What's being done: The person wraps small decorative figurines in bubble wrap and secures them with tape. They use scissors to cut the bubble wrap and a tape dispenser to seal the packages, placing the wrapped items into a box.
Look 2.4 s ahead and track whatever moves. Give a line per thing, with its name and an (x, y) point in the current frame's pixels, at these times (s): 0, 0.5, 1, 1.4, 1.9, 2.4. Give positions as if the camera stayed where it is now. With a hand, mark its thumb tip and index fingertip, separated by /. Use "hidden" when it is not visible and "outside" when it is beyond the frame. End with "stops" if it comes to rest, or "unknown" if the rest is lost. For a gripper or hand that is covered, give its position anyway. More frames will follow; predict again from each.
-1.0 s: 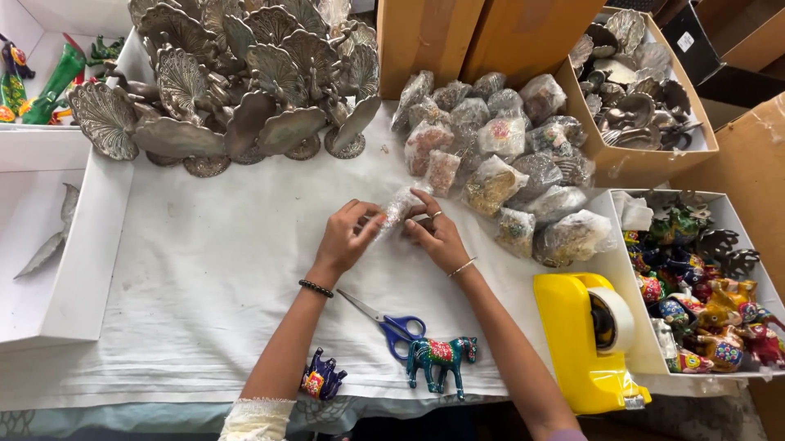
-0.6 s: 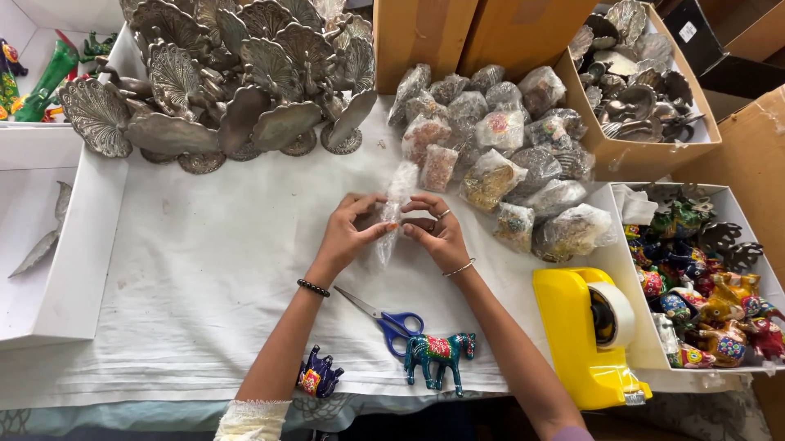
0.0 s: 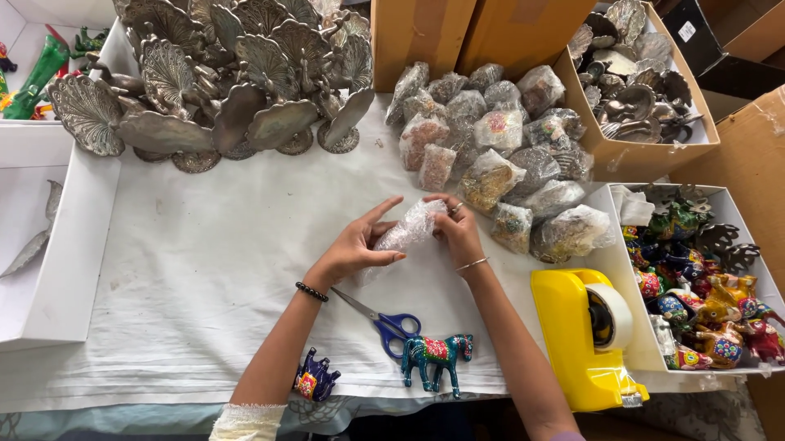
bubble-wrapped figurine: (408, 229) (401, 211) (405, 229) (389, 220) (431, 207) (437, 205)
left hand: (399, 257)/(398, 195) (403, 250)/(395, 195) (392, 226)/(404, 208) (372, 208)/(386, 200) (415, 267)/(401, 211) (403, 254)/(404, 243)
right hand: (432, 217)/(425, 197) (413, 222)/(409, 204) (418, 221)/(414, 210) (417, 213)/(406, 202) (447, 203)/(430, 202) (454, 202)/(437, 202)

